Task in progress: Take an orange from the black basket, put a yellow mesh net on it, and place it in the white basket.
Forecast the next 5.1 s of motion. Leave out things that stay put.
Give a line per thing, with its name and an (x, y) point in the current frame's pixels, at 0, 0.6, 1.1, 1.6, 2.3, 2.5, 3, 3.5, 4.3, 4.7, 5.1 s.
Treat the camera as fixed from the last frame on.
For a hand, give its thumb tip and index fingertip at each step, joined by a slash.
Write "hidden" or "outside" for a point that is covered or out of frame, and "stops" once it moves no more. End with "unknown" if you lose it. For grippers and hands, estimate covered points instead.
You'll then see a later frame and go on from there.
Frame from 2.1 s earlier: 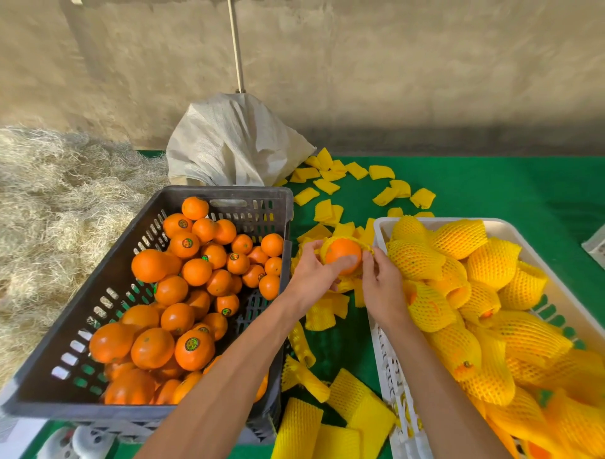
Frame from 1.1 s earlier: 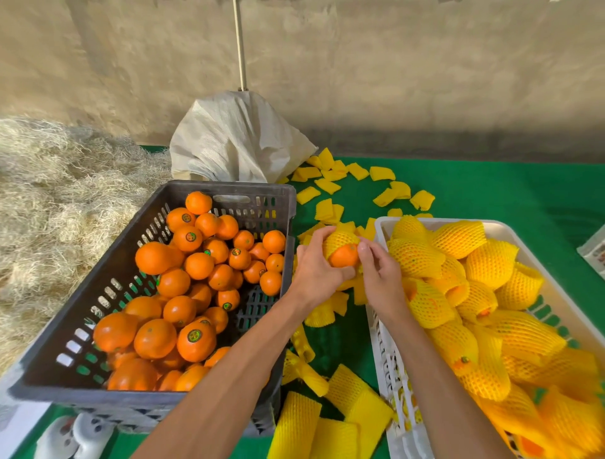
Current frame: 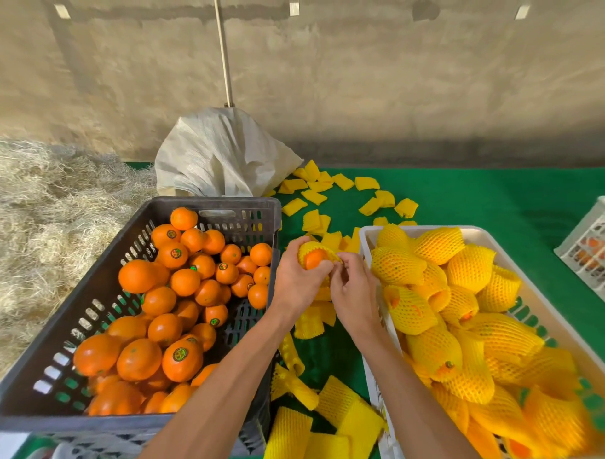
orange: (316, 258) (335, 268) (317, 258) (385, 236) hidden hidden hidden hidden hidden hidden hidden
yellow foam mesh net: (317, 252) (333, 262) (318, 253) (385, 236) hidden hidden hidden hidden hidden hidden hidden
orange: hidden hidden hidden hidden (246, 388) (246, 388) (245, 393) (253, 298) (338, 261) (336, 263) (319, 246)
yellow foam mesh net: (297, 387) (297, 387) (297, 387) (297, 387) (297, 387) (293, 382) (299, 307) (313, 274) (328, 283) (327, 286) (328, 270)
left hand: (329, 258)/(312, 236) (348, 273)/(339, 249) (327, 255)/(309, 236) (384, 243)/(387, 235) (243, 359)/(242, 353) (243, 365)/(257, 365) (247, 385)/(258, 366) (263, 312)/(253, 287) (339, 249)/(341, 246) (339, 246)/(335, 250) (323, 236)/(319, 244)
right hand: (336, 265)/(338, 258) (352, 261)/(347, 269) (337, 260)/(335, 254) (378, 214)/(366, 214) (294, 385)/(294, 347) (287, 386)/(288, 343) (303, 296)/(309, 300) (328, 269)/(326, 249) (329, 279)/(348, 263) (341, 270)/(339, 262) (338, 262)/(337, 274)

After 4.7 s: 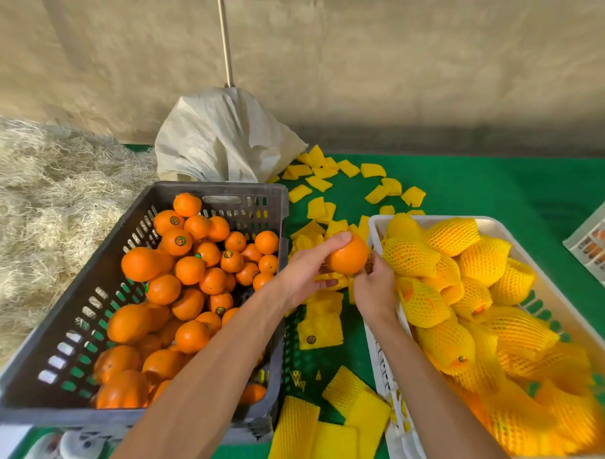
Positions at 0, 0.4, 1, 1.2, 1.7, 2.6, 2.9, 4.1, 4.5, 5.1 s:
orange: (347, 254) (329, 236) (328, 246) (328, 247) (323, 242) (345, 260) (331, 251) (580, 418) stops
yellow foam mesh net: (338, 277) (341, 262) (334, 239) (336, 239) (337, 247) (348, 246) (339, 244) (559, 401) stops
left hand: (352, 237)/(345, 240) (335, 226)/(329, 234) (351, 243)/(308, 229) (349, 247)/(326, 236) (329, 239)/(326, 228) (359, 257)/(328, 243) (346, 247)/(313, 240) (266, 244)/(262, 240) (269, 323)/(267, 296) (275, 252)/(251, 240)
right hand: (350, 261)/(349, 252) (349, 253)/(347, 265) (355, 251)/(354, 239) (351, 255)/(351, 242) (327, 270)/(357, 223) (366, 252)/(363, 237) (359, 253)/(358, 236) (390, 265)/(393, 240) (349, 285)/(348, 266) (323, 323)/(336, 319)

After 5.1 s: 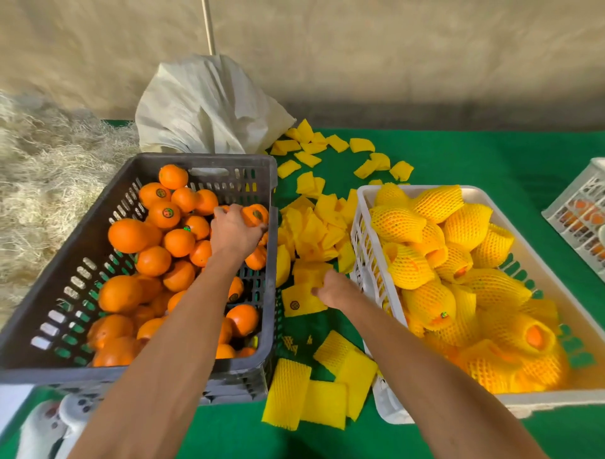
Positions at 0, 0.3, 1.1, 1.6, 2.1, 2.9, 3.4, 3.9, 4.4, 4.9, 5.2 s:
orange with sticker: (253, 217) (269, 192) (294, 200) (294, 201) (296, 203) (335, 230) (316, 216) (312, 210) (319, 216) (290, 198) (308, 195)
yellow foam mesh net: (303, 300) (295, 293) (287, 289) (285, 293) (288, 301) (310, 253) (331, 227) (326, 205) (325, 204) (297, 195) (315, 193)
left hand: (265, 222)/(241, 211) (289, 191)/(268, 188) (310, 198)/(292, 185) (310, 198)/(292, 185) (312, 202)/(294, 186) (345, 224)/(344, 223) (331, 218)/(317, 216) (329, 218)/(308, 201) (335, 228)/(309, 203) (296, 187)/(285, 190) (294, 187)/(314, 201)
right hand: (314, 290)/(326, 287) (312, 285)/(313, 287) (290, 287)/(290, 296) (287, 289)/(287, 294) (298, 307)/(295, 299) (311, 256)/(324, 219) (325, 250)/(332, 208) (319, 240)/(331, 190) (324, 250)/(338, 196) (319, 227)/(326, 195) (317, 220)/(322, 173)

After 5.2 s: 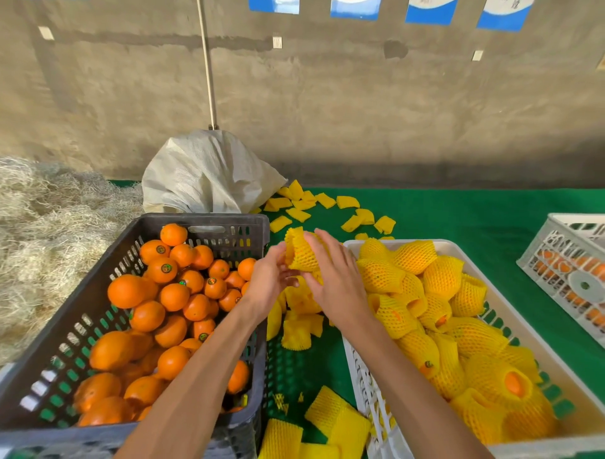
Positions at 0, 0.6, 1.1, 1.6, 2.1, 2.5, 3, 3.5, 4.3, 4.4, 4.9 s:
orange with sticker: (297, 252) (414, 259) (441, 322) stops
yellow foam mesh net: (302, 250) (419, 254) (441, 322) stops
orange with sticker: (238, 377) (238, 377) (234, 375) (242, 319) (246, 260) (283, 249) (288, 250) (284, 251) (284, 245) (284, 247) (281, 241)
flat yellow foam mesh net: (326, 409) (326, 409) (326, 409) (322, 414) (318, 381) (309, 276) (300, 283) (312, 278) (376, 226) stops
left hand: (284, 245)/(303, 256) (250, 274)/(254, 295) (243, 348)/(235, 352) (243, 314)/(230, 306) (266, 257)/(233, 247) (296, 252)/(274, 237) (301, 255)/(278, 236) (296, 250)/(273, 237) (294, 247)/(272, 236) stops
right hand: (305, 274)/(309, 233) (398, 272)/(403, 239) (324, 306)/(317, 278) (326, 414)/(322, 379) (314, 364)/(319, 355) (310, 280)/(316, 275) (309, 280)/(302, 280) (326, 288)/(330, 282) (319, 271)/(322, 257) (307, 293)/(311, 278) (302, 314)/(297, 302)

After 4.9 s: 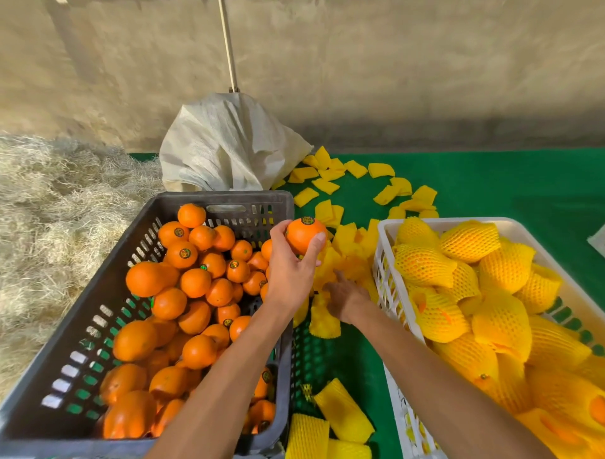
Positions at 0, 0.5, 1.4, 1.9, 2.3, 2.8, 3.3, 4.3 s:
orange with sticker: (306, 236) (310, 240) (333, 257) (337, 265) (335, 254) (355, 278) (350, 264) (350, 256)
yellow foam mesh net: (331, 282) (327, 280) (350, 272) (355, 278) (352, 279) (338, 294) (359, 284) (356, 276)
left hand: (320, 233)/(293, 218) (326, 232)/(298, 221) (354, 245)/(332, 241) (352, 254)/(339, 252) (354, 255)/(345, 252) (366, 262)/(349, 266) (359, 246)/(347, 261) (367, 254)/(353, 244)
right hand: (331, 301)/(325, 287) (327, 257)/(336, 255) (358, 264)/(353, 254) (347, 283)/(348, 260) (333, 285)/(355, 260) (329, 303)/(337, 266) (361, 267)/(360, 251) (356, 275)/(352, 279)

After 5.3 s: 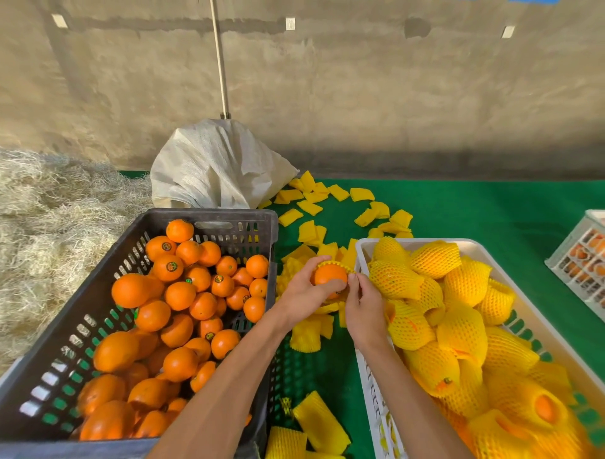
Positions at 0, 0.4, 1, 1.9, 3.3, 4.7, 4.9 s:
orange with sticker: (331, 278) (316, 270) (323, 269) (318, 269) (404, 243) (515, 321) (515, 321)
yellow foam mesh net: (333, 269) (323, 273) (325, 258) (314, 260) (404, 240) (515, 321) (515, 321)
orange: hidden hidden hidden hidden hidden (252, 265) (255, 249)
left hand: (346, 280)/(333, 257) (334, 269)/(308, 255) (334, 270)/(325, 263) (324, 258)/(298, 256) (345, 254)/(337, 221) (261, 269)/(251, 249) (265, 255)/(255, 233)
right hand: (351, 275)/(343, 285) (343, 272)/(341, 269) (332, 279)/(346, 253) (333, 282)/(335, 272) (389, 253)/(428, 232) (301, 325)/(292, 294) (305, 304)/(300, 295)

